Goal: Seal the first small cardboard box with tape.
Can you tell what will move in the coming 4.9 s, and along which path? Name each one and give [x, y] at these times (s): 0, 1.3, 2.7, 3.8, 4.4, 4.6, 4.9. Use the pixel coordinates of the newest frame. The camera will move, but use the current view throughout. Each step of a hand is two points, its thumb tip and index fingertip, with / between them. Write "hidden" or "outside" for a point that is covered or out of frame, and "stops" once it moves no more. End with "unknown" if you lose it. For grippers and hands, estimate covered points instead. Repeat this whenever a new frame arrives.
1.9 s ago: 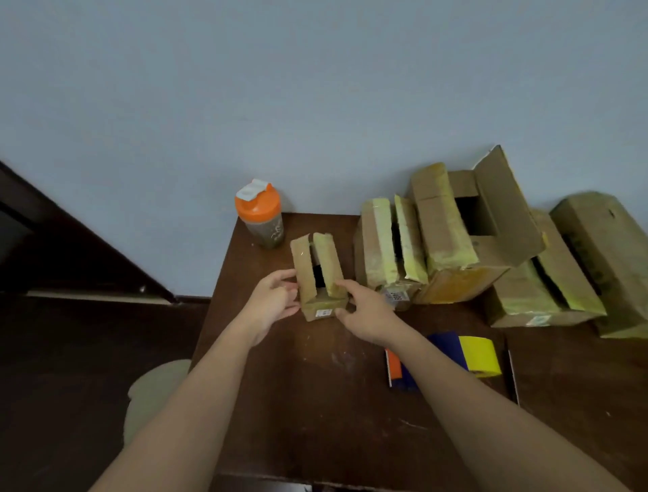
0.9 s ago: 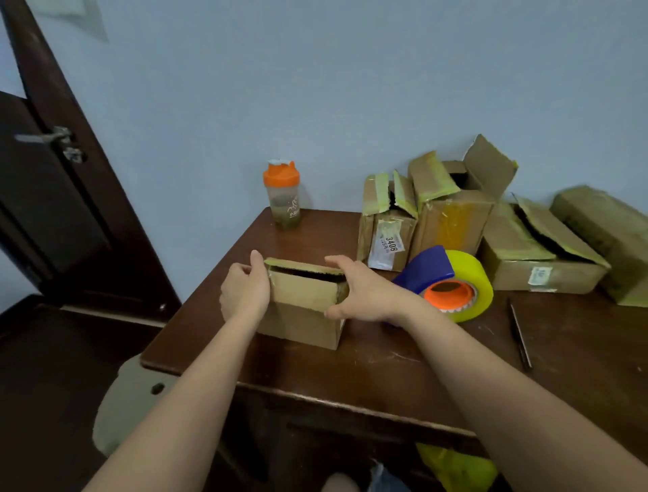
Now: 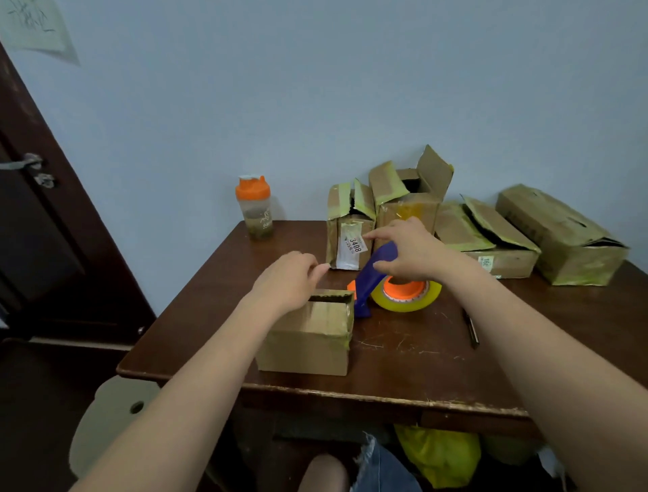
small cardboard box: [307, 333] [319, 315] [307, 328] stops
blue and orange tape dispenser with yellow tape roll: [396, 281] [395, 283] [375, 224] [331, 252] [349, 250] [350, 245] [354, 258]
left hand: [328, 261]/[316, 279] [331, 292]/[316, 289] [295, 238]/[308, 248] [266, 288]/[277, 272] [238, 298]/[248, 285] [252, 301]/[263, 296] [262, 290]/[262, 293]
right hand: [373, 262]/[362, 233] [392, 265]/[359, 258] [374, 202]/[333, 197] [340, 238]/[295, 220] [356, 240]/[309, 218] [360, 233]/[308, 216] [358, 242]/[308, 232]

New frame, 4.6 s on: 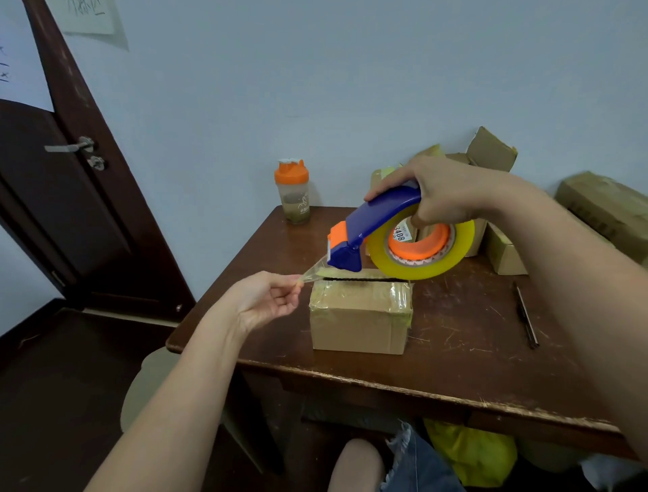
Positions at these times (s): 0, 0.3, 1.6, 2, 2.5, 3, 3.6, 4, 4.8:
blue and orange tape dispenser with yellow tape roll: [405, 232] [407, 246] [409, 248] [406, 240] [413, 256] [420, 255] [421, 265] [419, 267] [418, 269]
left hand: [296, 286]/[307, 282] [306, 275]/[305, 279] [302, 265]/[307, 258] [300, 266]/[303, 259] [303, 275]/[299, 265] [303, 289]/[297, 274] [303, 295]/[298, 284] [309, 305]/[309, 296] [341, 299]/[331, 271]
right hand: [416, 219]/[361, 200] [413, 229]/[360, 217] [411, 229]/[366, 217] [406, 209]/[364, 202] [414, 229]/[369, 226] [427, 229]/[368, 229] [422, 240]/[366, 239] [420, 240]/[366, 238] [413, 244]/[361, 241]

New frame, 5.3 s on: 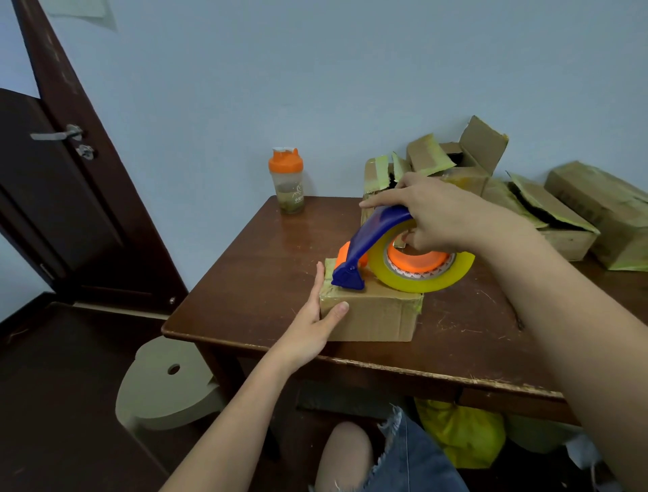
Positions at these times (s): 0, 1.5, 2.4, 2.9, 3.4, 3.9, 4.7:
small cardboard box: [370, 301] [374, 294] [350, 283] [348, 283] [352, 278] [360, 275] [326, 265]
blue and orange tape dispenser with yellow tape roll: [407, 250] [442, 253] [409, 248] [411, 249] [446, 256] [443, 259] [407, 264]
left hand: [351, 301]/[322, 259] [359, 304]/[340, 250] [333, 282]/[314, 241] [340, 288]/[335, 248] [332, 282]/[330, 246] [354, 280]/[340, 243] [333, 280]/[325, 241]
right hand: [401, 235]/[356, 205] [448, 234]/[405, 206] [417, 227]/[376, 199] [410, 234]/[379, 202] [462, 240]/[420, 208] [465, 242]/[425, 209] [409, 263]/[397, 216]

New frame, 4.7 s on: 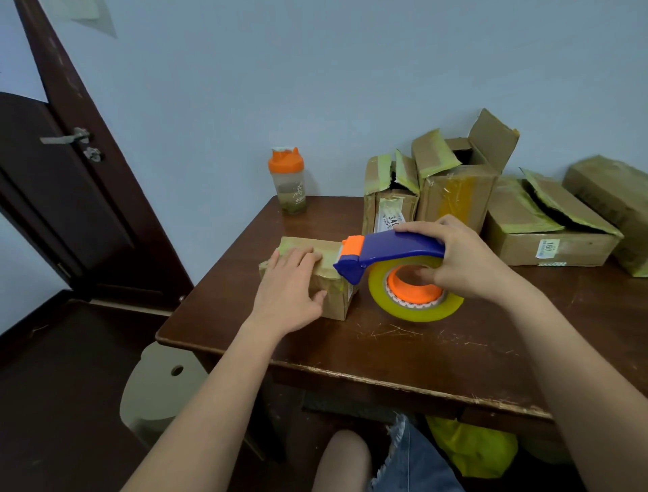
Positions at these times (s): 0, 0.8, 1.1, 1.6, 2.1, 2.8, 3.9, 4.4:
blue and orange tape dispenser with yellow tape roll: [404, 273] [403, 290] [401, 290] [428, 291] [444, 295] [433, 292] [457, 305] [465, 296]
left hand: [327, 288]/[320, 247] [345, 286]/[329, 250] [343, 287]/[334, 262] [343, 286]/[339, 254] [345, 286]/[341, 252] [348, 274]/[344, 254] [355, 272]/[343, 261] [281, 249]/[264, 235]
right hand: [406, 272]/[393, 222] [417, 297]/[407, 253] [414, 297]/[382, 245] [440, 301]/[405, 245] [459, 301]/[415, 247] [435, 268]/[380, 253] [458, 287]/[413, 275] [365, 254]/[369, 234]

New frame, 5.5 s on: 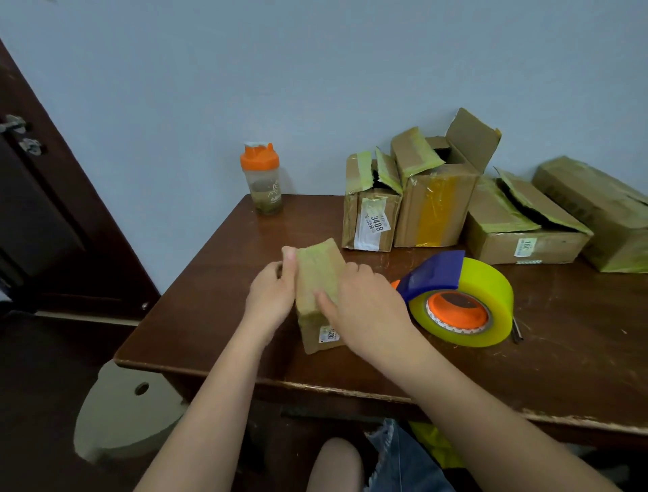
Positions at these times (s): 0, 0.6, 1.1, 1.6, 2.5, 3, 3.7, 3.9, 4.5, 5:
blue and orange tape dispenser with yellow tape roll: [456, 297] [448, 304] [445, 307] [482, 279] [415, 272] [417, 297] [454, 296] [454, 298] [454, 300] [442, 313]
left hand: [292, 246]/[298, 267] [366, 320]/[341, 266] [343, 313]/[339, 269] [337, 263]/[324, 242] [316, 274]/[325, 265] [299, 288]/[302, 273] [271, 288]/[280, 294] [271, 287]/[280, 292] [273, 287]/[284, 291] [287, 305]/[289, 307]
right hand: [314, 283]/[345, 272] [414, 298]/[408, 242] [436, 292]/[405, 265] [488, 251]/[426, 239] [424, 259]/[368, 219] [437, 297]/[387, 242] [465, 288]/[424, 248] [458, 290]/[422, 247] [463, 293]/[426, 251] [451, 306]/[416, 266]

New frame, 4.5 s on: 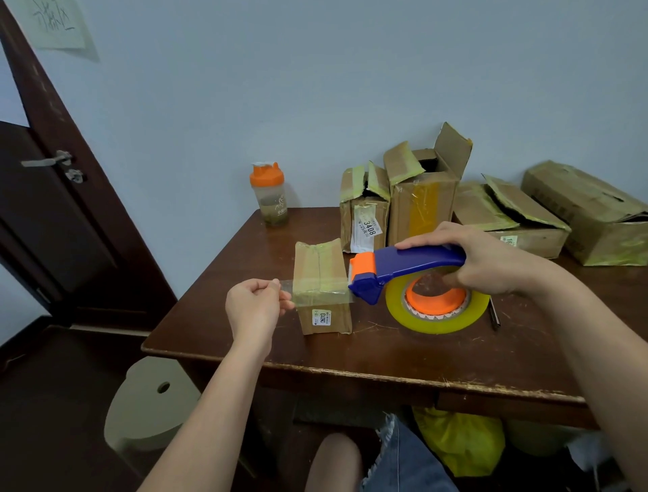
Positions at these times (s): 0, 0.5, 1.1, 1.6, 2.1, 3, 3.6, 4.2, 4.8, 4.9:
small cardboard box: [322, 287] [322, 287] [322, 287] [321, 286] [302, 280] stops
blue and orange tape dispenser with yellow tape roll: [425, 286] [412, 298] [410, 303] [408, 300] [377, 298] [407, 298] [398, 293] [397, 316] [394, 309] [394, 309]
left hand: [272, 280]/[280, 283] [284, 297]/[287, 299] [298, 300]/[272, 290] [292, 301]/[312, 284] [296, 302]/[309, 272] [315, 305]/[314, 272] [312, 298]/[315, 272] [300, 297]/[313, 271] [274, 293]/[281, 261] [268, 283]/[272, 259]
right hand: [433, 279]/[395, 243] [426, 293]/[391, 257] [425, 298]/[390, 261] [425, 298]/[386, 259] [386, 310]/[363, 262] [416, 295]/[361, 259] [402, 276]/[345, 269] [407, 296]/[364, 298] [344, 302]/[350, 263] [338, 267]/[334, 257]

